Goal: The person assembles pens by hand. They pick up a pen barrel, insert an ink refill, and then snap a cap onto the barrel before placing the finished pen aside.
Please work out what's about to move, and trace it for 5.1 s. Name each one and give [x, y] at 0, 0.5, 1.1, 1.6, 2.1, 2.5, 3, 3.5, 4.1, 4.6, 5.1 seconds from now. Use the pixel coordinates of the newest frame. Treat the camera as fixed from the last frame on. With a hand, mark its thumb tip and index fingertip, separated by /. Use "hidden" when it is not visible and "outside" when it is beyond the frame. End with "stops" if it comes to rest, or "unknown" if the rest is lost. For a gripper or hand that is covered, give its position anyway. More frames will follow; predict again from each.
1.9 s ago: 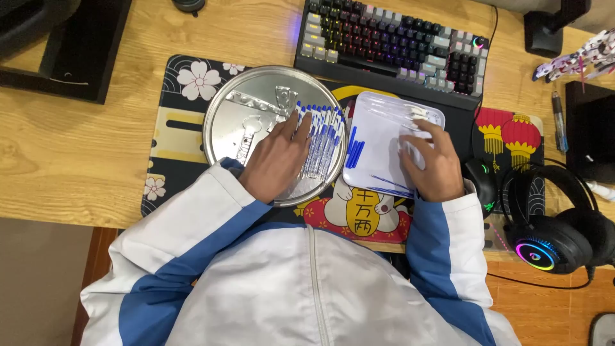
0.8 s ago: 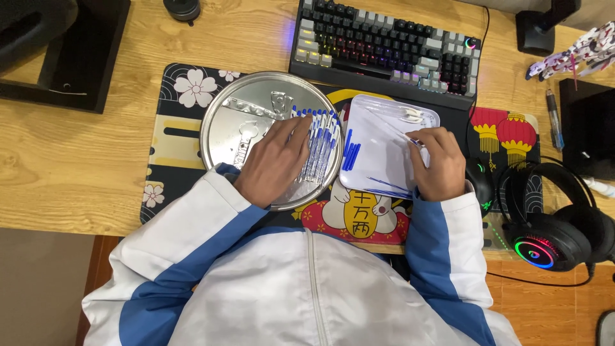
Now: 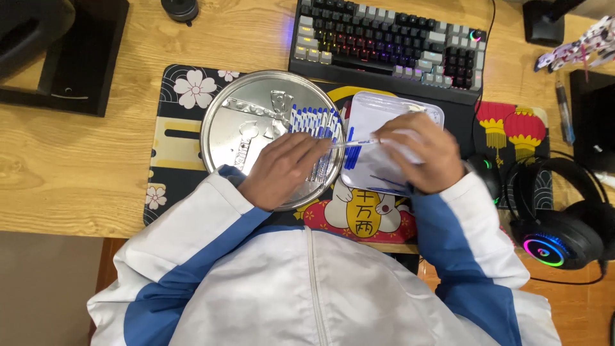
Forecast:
small metal spring: hidden [449, 111] [432, 119] [435, 120] [415, 120] [376, 149] [381, 142] [380, 142] [375, 146] hidden hidden
left hand: [318, 156]/[332, 142] [310, 147]/[328, 135] [322, 149]/[330, 138] [321, 150]/[330, 138] [322, 150]/[333, 137] [322, 158]/[335, 143] [323, 152]/[336, 141] [321, 146]/[332, 135] [323, 155]/[335, 143] [330, 146]/[345, 138] [326, 149]/[337, 139]
right hand: [381, 144]/[376, 140] [447, 113]/[447, 108] [434, 123]/[438, 121] [441, 123]/[446, 121] [419, 120]/[425, 110] [381, 152]/[377, 147] [388, 141]/[384, 135] [392, 142]/[387, 138] [380, 150]/[374, 139] [372, 158]/[368, 146] [355, 179]/[357, 170]

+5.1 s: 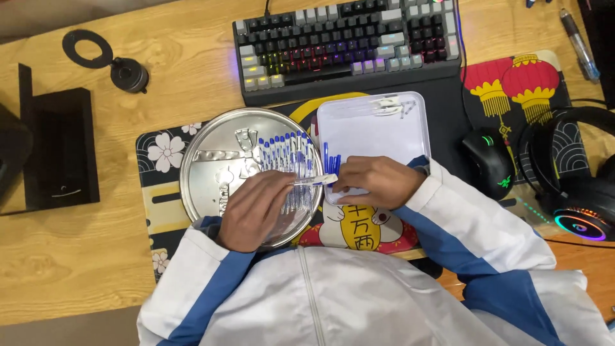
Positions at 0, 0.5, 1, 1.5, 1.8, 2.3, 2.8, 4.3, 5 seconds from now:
blue ink refill: hidden hidden hidden [391, 185] [380, 182] [364, 190] [402, 170] [314, 189] [314, 187]
right hand: [338, 202]/[338, 191] [348, 202]/[341, 198] [370, 157]/[367, 158] [384, 188]/[385, 183] [377, 184]/[373, 177] [368, 177]/[351, 181] [376, 175]/[356, 179] [336, 186]/[336, 156] [335, 187]/[332, 156]

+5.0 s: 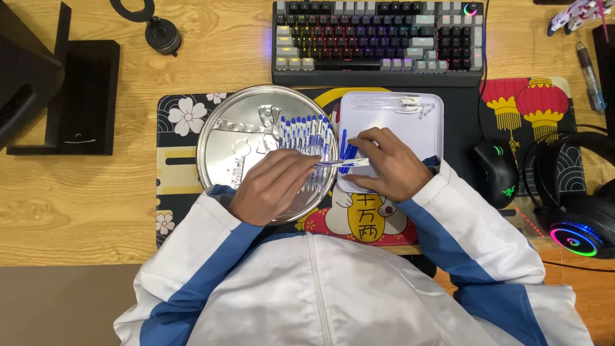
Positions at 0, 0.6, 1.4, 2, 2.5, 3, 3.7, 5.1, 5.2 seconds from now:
blue ink refill: [335, 163] [335, 161] [333, 158] [332, 154] [333, 155] [333, 153] [335, 170] [342, 174] [341, 174]
blue pen cap: [353, 154] [362, 148] [371, 122] [379, 129] [377, 145] [373, 146] [373, 172] [379, 171] [378, 171]
left hand: [313, 170]/[322, 161] [311, 168]/[320, 157] [310, 166]/[319, 155] [309, 164]/[318, 153] [310, 163]/[318, 153] [306, 163]/[318, 152] [308, 173]/[322, 163] [318, 181]/[330, 169] [319, 182]/[331, 170]
right hand: [348, 174]/[350, 144] [360, 171]/[356, 138] [383, 131]/[370, 118] [379, 133]/[374, 125] [382, 146]/[379, 140] [370, 154]/[366, 147] [363, 182]/[351, 166] [352, 175]/[346, 172] [351, 176]/[345, 172]

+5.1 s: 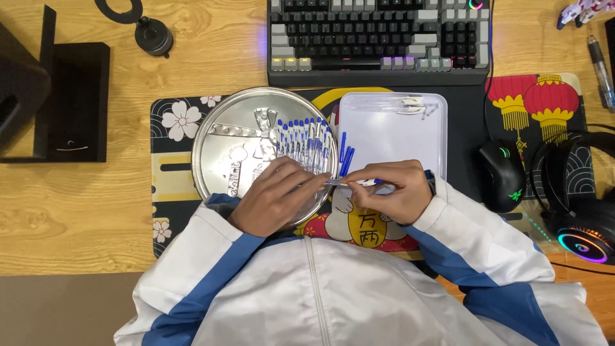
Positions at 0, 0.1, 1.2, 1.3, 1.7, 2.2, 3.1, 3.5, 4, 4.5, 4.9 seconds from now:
clear pen barrel with white clip: [344, 183] [343, 182] [274, 160] [271, 160] [266, 155] stops
blue pen cap: [380, 182] [379, 181] [275, 130] [273, 129] [265, 128] stops
clear pen barrel with white clip: hidden hidden [393, 109] [393, 109] [384, 118] [399, 120] [327, 155] [327, 157] [327, 157] [332, 164] [332, 165]
small metal spring: hidden hidden hidden hidden hidden hidden hidden [433, 118] [431, 120] [408, 132] [383, 171]
left hand: [317, 189]/[329, 177] [318, 190]/[329, 178] [281, 164]/[277, 140] [277, 162]/[280, 139] [278, 165]/[286, 144] [281, 166]/[291, 148] [292, 173]/[298, 159] [291, 171]/[297, 161] [292, 172]/[298, 160] [296, 175]/[305, 166] [298, 177]/[307, 166]
right hand: [352, 183]/[345, 181] [351, 185]/[344, 181] [406, 122]/[399, 120] [413, 117]/[406, 114] [407, 127]/[402, 121] [412, 123]/[409, 121] [437, 116]/[441, 109] [430, 124]/[436, 114] [436, 128]/[433, 117] [416, 137]/[410, 130] [389, 173]/[391, 166]

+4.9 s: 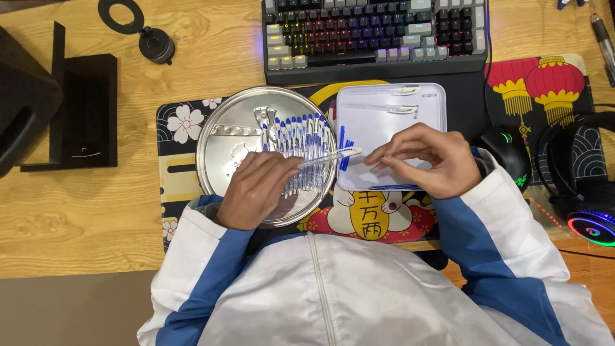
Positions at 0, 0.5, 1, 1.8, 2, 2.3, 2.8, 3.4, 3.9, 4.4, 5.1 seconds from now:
clear pen barrel with white clip: [328, 158] [334, 166] [335, 172] [332, 168] [331, 166] [331, 165] [331, 167] [338, 179] [339, 192] [335, 184] [338, 186]
small metal spring: [377, 161] [377, 155] [374, 165] [363, 165] [368, 161] [367, 159] [367, 162] hidden hidden hidden hidden
left hand: [296, 170]/[303, 160] [296, 177]/[304, 168] [297, 180]/[306, 171] [295, 176]/[304, 165] [294, 175]/[301, 165] [293, 176]/[300, 165] [295, 177]/[302, 166] [308, 186]/[317, 173] stops
right hand: [384, 162]/[384, 155] [380, 157]/[389, 153] [375, 168]/[379, 160] [373, 166]/[368, 165] [379, 165]/[374, 159] [378, 161]/[371, 156] [378, 166]/[370, 161] [374, 185]/[368, 174] [372, 215]/[354, 202] [382, 185]/[380, 173] [386, 190]/[389, 184]

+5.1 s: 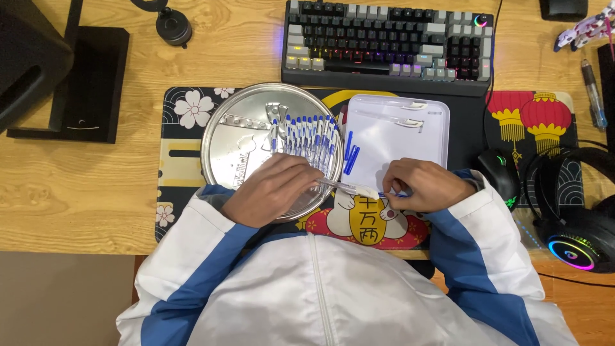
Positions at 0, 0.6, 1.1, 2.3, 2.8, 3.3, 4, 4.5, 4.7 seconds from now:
clear pen barrel with white clip: [347, 187] [347, 188] [347, 185] [343, 175] [343, 174] [343, 179] [336, 182] [338, 186] [339, 186]
blue ink refill: [404, 195] [398, 169] [402, 188] [434, 183] [438, 186] [418, 190] [333, 181] [335, 185] [336, 185]
left hand: [316, 186]/[324, 176] [316, 187]/[323, 177] [315, 185]/[322, 175] [313, 176]/[320, 166] [310, 175]/[317, 165] [312, 178]/[317, 170] [313, 186]/[318, 174] stops
right hand: [386, 198]/[389, 193] [397, 169]/[391, 150] [400, 174]/[391, 167] [398, 179]/[389, 176] [403, 183]/[393, 183] [383, 188]/[377, 189] [352, 190]/[340, 163] [360, 191]/[345, 156] [361, 181]/[351, 154]

